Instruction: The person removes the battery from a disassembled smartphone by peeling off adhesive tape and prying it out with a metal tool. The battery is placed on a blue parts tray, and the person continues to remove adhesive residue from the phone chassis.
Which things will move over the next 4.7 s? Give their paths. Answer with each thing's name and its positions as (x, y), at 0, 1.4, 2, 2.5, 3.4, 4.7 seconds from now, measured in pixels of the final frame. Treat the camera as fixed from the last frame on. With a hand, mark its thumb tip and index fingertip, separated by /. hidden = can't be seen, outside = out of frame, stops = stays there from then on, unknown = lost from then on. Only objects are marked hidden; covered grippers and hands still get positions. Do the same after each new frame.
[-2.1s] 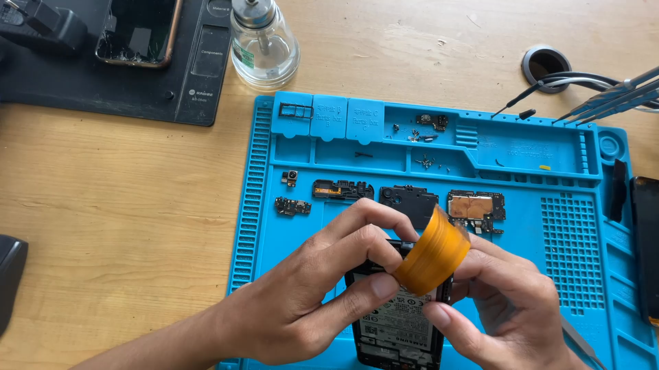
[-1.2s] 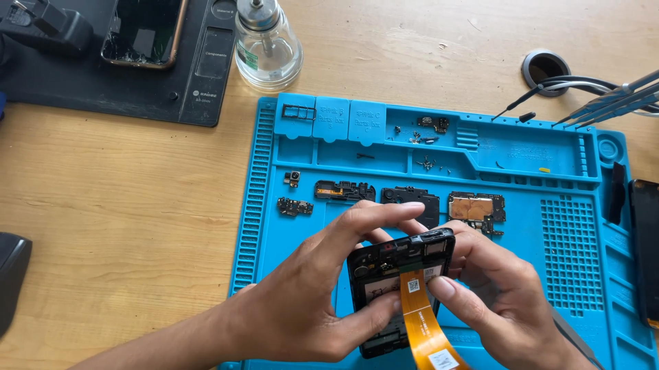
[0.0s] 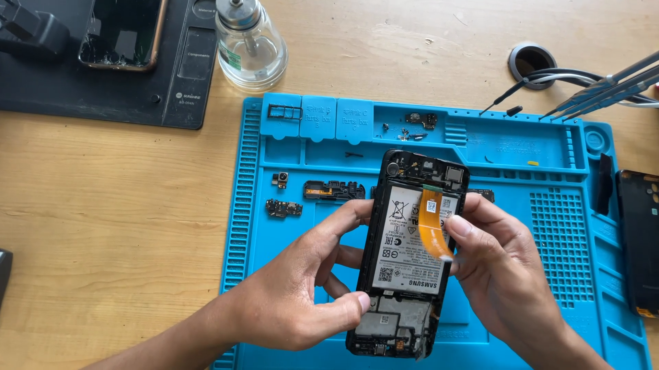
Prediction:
black smartphone chassis with orange flex cable: (408, 254) (374, 223) (376, 228) (375, 229) (384, 242) (391, 250)
Samsung phone battery: (414, 239) (373, 202) (375, 205) (374, 205) (387, 221) (395, 230)
metal opening pick: hidden (427, 265) (406, 269) (407, 265) (386, 279) (394, 289)
left hand: (371, 296)/(401, 217) (362, 264)/(353, 178) (368, 265)/(318, 129) (366, 264)/(314, 133) (377, 284)/(346, 151) (395, 295)/(364, 180)
right hand: (454, 221)/(436, 209) (436, 275)/(436, 280) (424, 355)/(403, 285) (432, 320)/(412, 276) (405, 322)/(397, 282) (399, 309)/(402, 280)

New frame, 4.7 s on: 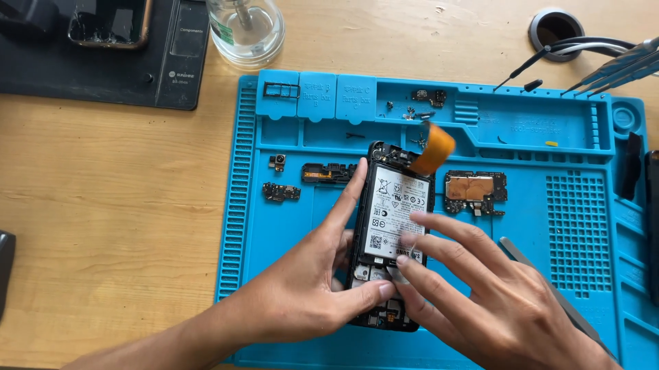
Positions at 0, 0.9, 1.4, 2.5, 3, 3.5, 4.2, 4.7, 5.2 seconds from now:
black smartphone chassis with orange flex cable: (391, 236) (386, 231) (388, 231) (396, 238) (405, 232) (397, 231) (401, 238) (403, 235) (363, 247)
Samsung phone battery: (395, 216) (390, 211) (390, 210) (400, 218) (410, 210) (401, 207) (404, 213) (405, 207) (365, 219)
metal opening pick: (396, 275) (403, 250) (406, 236) (601, 354) stops
left hand: (394, 285)/(364, 161) (390, 280)/(361, 159) (387, 280)/(362, 161) (397, 290)/(366, 162) (403, 286)/(371, 154) (403, 290)/(387, 188) (408, 298)/(393, 197) (396, 264)/(374, 182) (311, 188)/(405, 178)
right hand: (400, 298)/(403, 268) (406, 279)/(383, 244) (399, 276)/(382, 245) unknown

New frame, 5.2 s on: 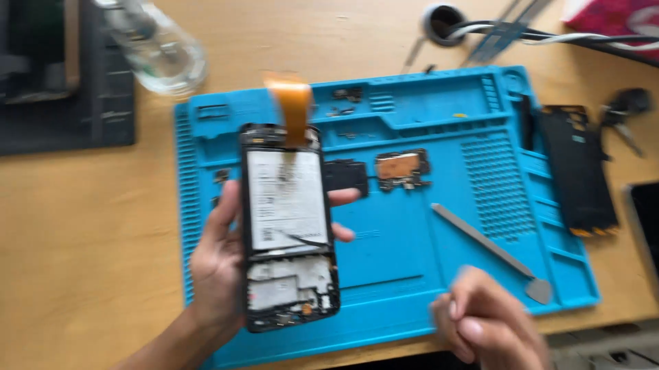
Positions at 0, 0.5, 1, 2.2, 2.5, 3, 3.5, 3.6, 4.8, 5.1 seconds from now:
black smartphone chassis with orange flex cable: (289, 226) (275, 251) (278, 251) (267, 228) (259, 220) (225, 199) (220, 208) (221, 213) (154, 229) (172, 225)
Samsung phone battery: (287, 201) (263, 216) (267, 217) (267, 221) (257, 209) (228, 206) (230, 219) (225, 216) (159, 235) (169, 228)
metal tweezers with flat handle: (483, 242) (493, 238) (481, 207) (392, 255) (390, 243) (380, 247) (355, 249) (344, 253) (334, 259) (330, 255)
left hand: (231, 182)/(318, 162) (192, 181)/(315, 203) (190, 184)/(328, 221) (173, 235)/(296, 179) (177, 239)/(286, 170) (165, 211)/(275, 160) (122, 271)/(270, 168) (87, 254)/(241, 138) outside/(168, 173) (12, 250)/(151, 157)
right hand: (469, 325)/(458, 318) (489, 245)/(485, 223) (500, 206)/(483, 181) (417, 273)/(390, 246) (403, 257)/(379, 229) (374, 252)/(370, 253) (359, 253)/(349, 262) (353, 256)/(350, 267) (342, 269)/(335, 297) (341, 263)/(349, 295)

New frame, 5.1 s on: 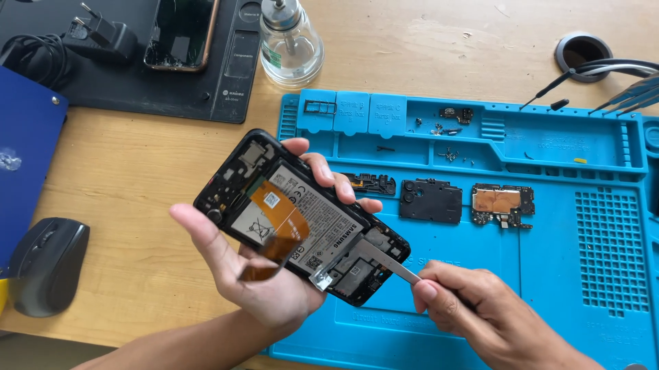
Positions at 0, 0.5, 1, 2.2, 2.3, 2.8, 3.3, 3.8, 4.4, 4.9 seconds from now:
black smartphone chassis with orange flex cable: (302, 218) (323, 227) (332, 234) (363, 278) (353, 290) (355, 312) (362, 347) (406, 327) (378, 338) (368, 340)
Samsung phone battery: (299, 220) (322, 229) (334, 236) (378, 292) (370, 304) (368, 315) (381, 353) (418, 333) (394, 336) (389, 339)
metal tweezers with flat handle: (407, 273) (408, 272) (411, 276) (458, 293) (456, 302) (446, 291) (446, 306) (444, 298) (442, 289) (466, 286)
left hand: (173, 211)/(299, 150) (211, 217)/(343, 173) (228, 215)/(361, 183) (397, 361)/(447, 243) (404, 326)/(457, 280) outside/(439, 293) (423, 316)/(429, 312) (433, 344)/(456, 299) (425, 323)/(438, 289) (435, 326)/(428, 281)
right hand: (420, 285)/(419, 319) (417, 281)/(413, 311) (420, 291)/(421, 315) (453, 304)/(463, 318) (454, 310)/(475, 324) (439, 308)/(434, 309) (429, 323)/(434, 310) (438, 304)/(455, 293) (433, 305)/(452, 287) (460, 300)/(497, 303)

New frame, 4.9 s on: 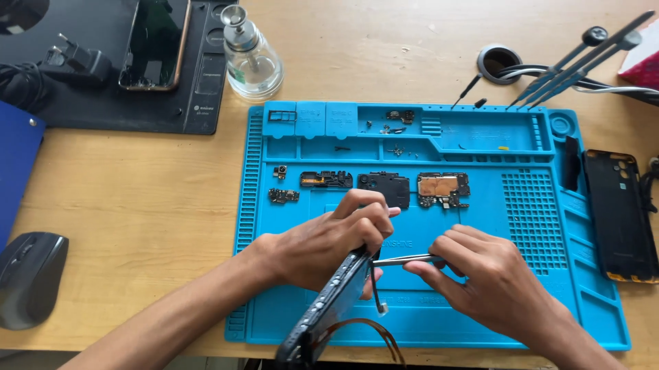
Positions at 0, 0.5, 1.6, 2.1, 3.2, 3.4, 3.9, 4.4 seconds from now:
black smartphone chassis with orange flex cable: (327, 306) (316, 312) (327, 314) (330, 308) (332, 294) (332, 292) (350, 311) (354, 306)
Samsung phone battery: (345, 303) (332, 312) (353, 313) (361, 306) (371, 301) (368, 295) (378, 310) (392, 337)
metal tweezers with flat handle: (414, 260) (411, 254) hidden hidden hidden (425, 277) (418, 269) (445, 308)
left hand: (383, 290)/(375, 251) (386, 291)/(375, 264) (386, 279)/(386, 256) (385, 265)/(383, 249) (381, 250)/(373, 229) (379, 244)/(369, 227) (388, 247)/(385, 247) (390, 232)/(385, 249)
right hand: (410, 272)/(440, 271) (407, 262)/(414, 254) (394, 292)/(395, 286) (400, 291)/(404, 285) (432, 298)/(417, 286) (412, 328)/(416, 284) (382, 324)/(389, 287) (396, 338)/(410, 313)

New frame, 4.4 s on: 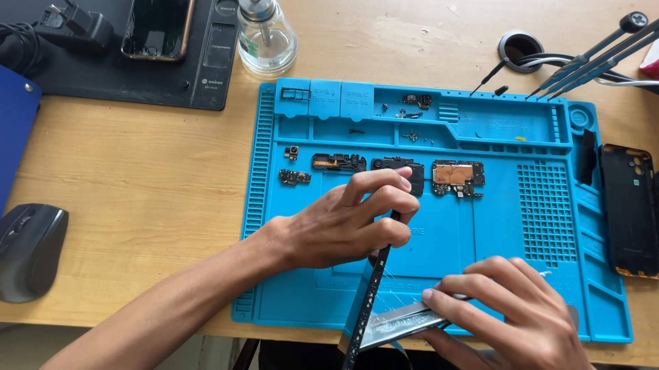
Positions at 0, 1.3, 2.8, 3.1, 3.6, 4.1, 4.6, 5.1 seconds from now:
black smartphone chassis with orange flex cable: (369, 291) (376, 262) (340, 231) (320, 192) (355, 223) (359, 219) (353, 201) (355, 177)
Samsung phone battery: (407, 323) (422, 295) (412, 251) (401, 193) (424, 238) (443, 231) (450, 240) (463, 203)
metal tweezers with flat handle: (468, 296) (524, 213) stops
left hand: (406, 218)/(403, 234) (402, 315)/(394, 286) (364, 311)/(350, 173) (362, 271)/(299, 108) (386, 297)/(351, 146) (413, 274)/(360, 110) (386, 276)/(373, 102) (304, 161)/(406, 172)
right hand: (411, 324)/(426, 300) (438, 302)/(442, 280) (501, 155)/(481, 160) (449, 236)/(430, 157) (398, 274)/(408, 192) (414, 270)/(424, 188) (442, 288)/(408, 214) (501, 220)/(418, 172)

